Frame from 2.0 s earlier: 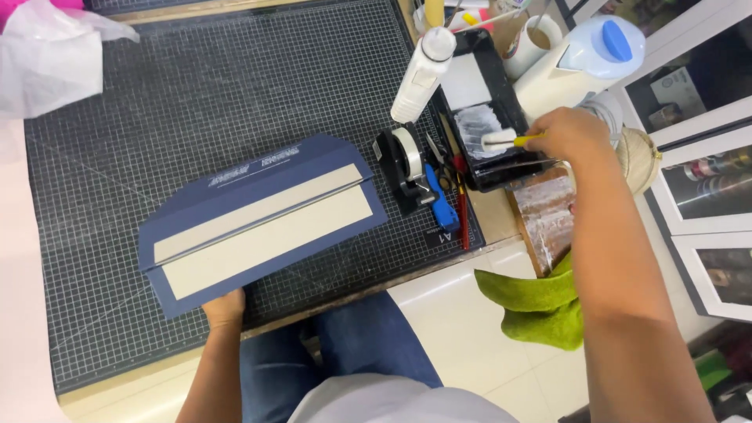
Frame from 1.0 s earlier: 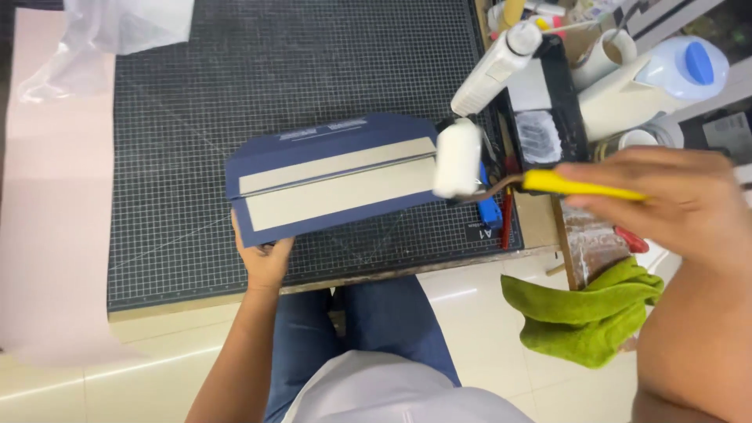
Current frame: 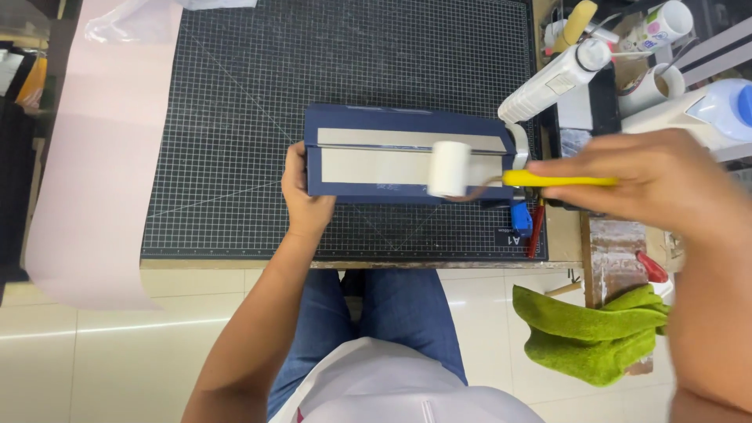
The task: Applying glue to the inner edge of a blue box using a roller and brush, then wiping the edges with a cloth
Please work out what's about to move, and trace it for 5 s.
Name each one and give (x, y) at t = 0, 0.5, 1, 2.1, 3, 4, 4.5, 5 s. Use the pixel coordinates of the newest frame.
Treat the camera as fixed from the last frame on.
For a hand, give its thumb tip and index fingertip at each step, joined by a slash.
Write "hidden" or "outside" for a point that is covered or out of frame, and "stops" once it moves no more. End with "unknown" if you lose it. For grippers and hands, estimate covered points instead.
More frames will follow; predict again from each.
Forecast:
small glue roller with yellow handle: (509, 179) (473, 183) (416, 183) (373, 174) (409, 194) (487, 187) (544, 184) (580, 192)
right hand: (558, 201)/(528, 167) (517, 196)/(482, 167) (465, 195)/(430, 174) (429, 183)/(397, 161) (457, 199)/(430, 179) (532, 206)/(503, 180) (593, 206)/(567, 172) (626, 218)/(604, 182)

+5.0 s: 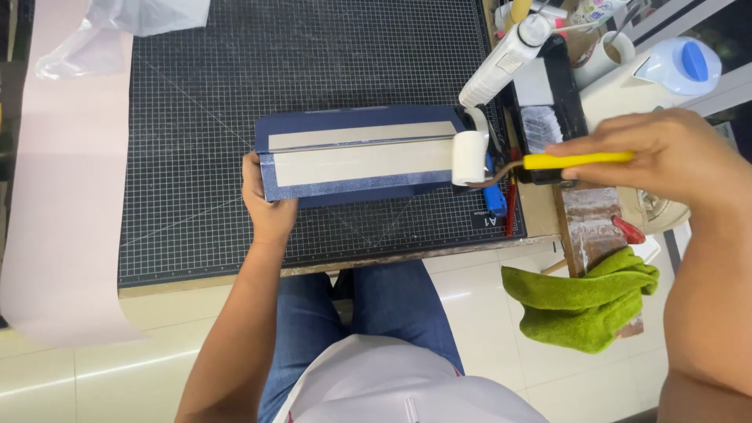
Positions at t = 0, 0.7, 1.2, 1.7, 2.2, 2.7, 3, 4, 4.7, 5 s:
small glue roller with yellow handle: (529, 162) (496, 190) (488, 171) (503, 201) (528, 176) (425, 171) (521, 158) (557, 161) (551, 159) (547, 160)
right hand: (574, 181)/(548, 150) (514, 221)/(513, 195) (506, 209)/(503, 181) (517, 233)/(515, 203) (573, 198)/(553, 164) (468, 182)/(439, 166) (558, 174)/(518, 146) (593, 190)/(573, 156) (557, 178)/(573, 162) (568, 249)/(611, 215)

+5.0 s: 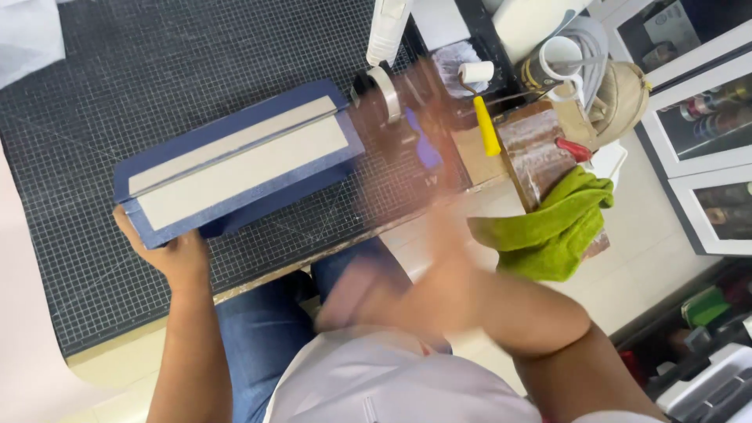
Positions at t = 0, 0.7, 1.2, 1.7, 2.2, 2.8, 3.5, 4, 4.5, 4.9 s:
long thin brown glue brush: (522, 94) (522, 94) (517, 94) (579, 86) outside outside outside outside outside outside
left hand: (177, 203)/(149, 201) (174, 198)/(136, 192) (179, 192)/(136, 184) (179, 197)/(146, 194) (186, 207)/(155, 203) (187, 211)/(156, 204) stops

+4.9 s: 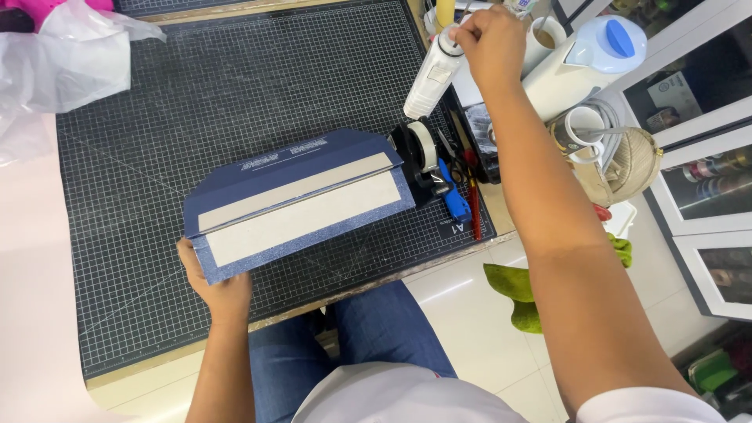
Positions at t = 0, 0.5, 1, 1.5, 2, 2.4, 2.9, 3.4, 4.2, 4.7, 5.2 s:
long thin brown glue brush: (456, 43) (466, 29) (486, 17) (542, 35) (536, 57) (526, 69) (522, 67) (518, 73) (364, 186) (302, 221) (265, 240)
left hand: (235, 245)/(207, 239) (233, 245)/(209, 242) (235, 239)/(210, 237) (235, 245)/(207, 239) (236, 243)/(208, 239) (237, 245)/(210, 241) (236, 243)/(210, 241) (242, 239)/(218, 241) (240, 246)/(211, 224) (241, 246)/(217, 224) (243, 247)/(218, 223)
right hand: (451, 29)/(463, 36) (474, 3)/(483, 14) outside (629, 19)/(620, 35) (603, 60)/(590, 77) (588, 74)/(576, 90) (577, 80)/(563, 95) (566, 101)/(551, 106) (446, 150)/(456, 148) (365, 187)/(381, 185) (291, 220)/(306, 187)

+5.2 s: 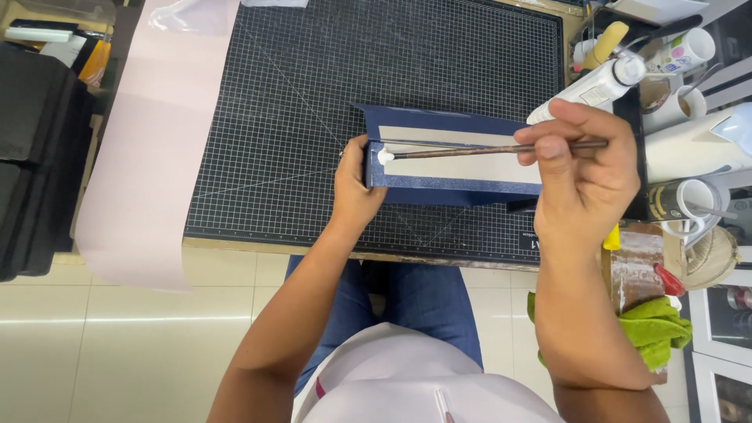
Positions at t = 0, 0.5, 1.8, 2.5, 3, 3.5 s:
long thin brown glue brush: (496, 149) (494, 165) (498, 200) (553, 198) (609, 203) (646, 209)
right hand: (553, 134)/(559, 117) (531, 150)/(517, 158) (551, 201)/(519, 204) (627, 196)/(597, 198) (690, 205)/(662, 206) (720, 214)/(686, 214)

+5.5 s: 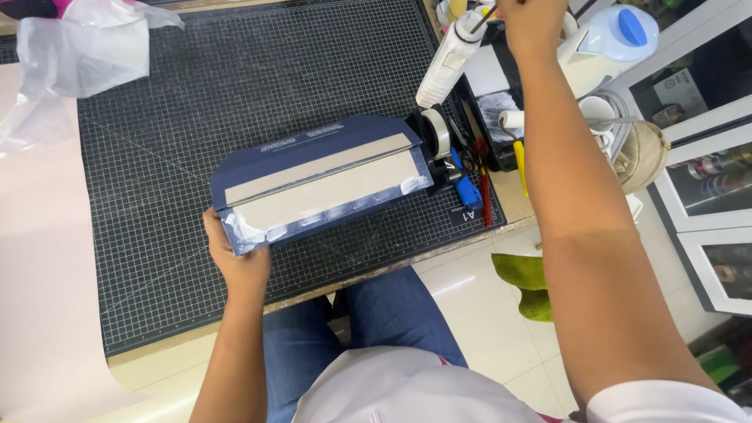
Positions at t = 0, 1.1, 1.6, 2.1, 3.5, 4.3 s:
long thin brown glue brush: (485, 18) (477, 27) (496, 18) (518, 8) (560, 42) (506, 138)
right hand: outside/(504, 4) (479, 20)/(481, 16) unknown

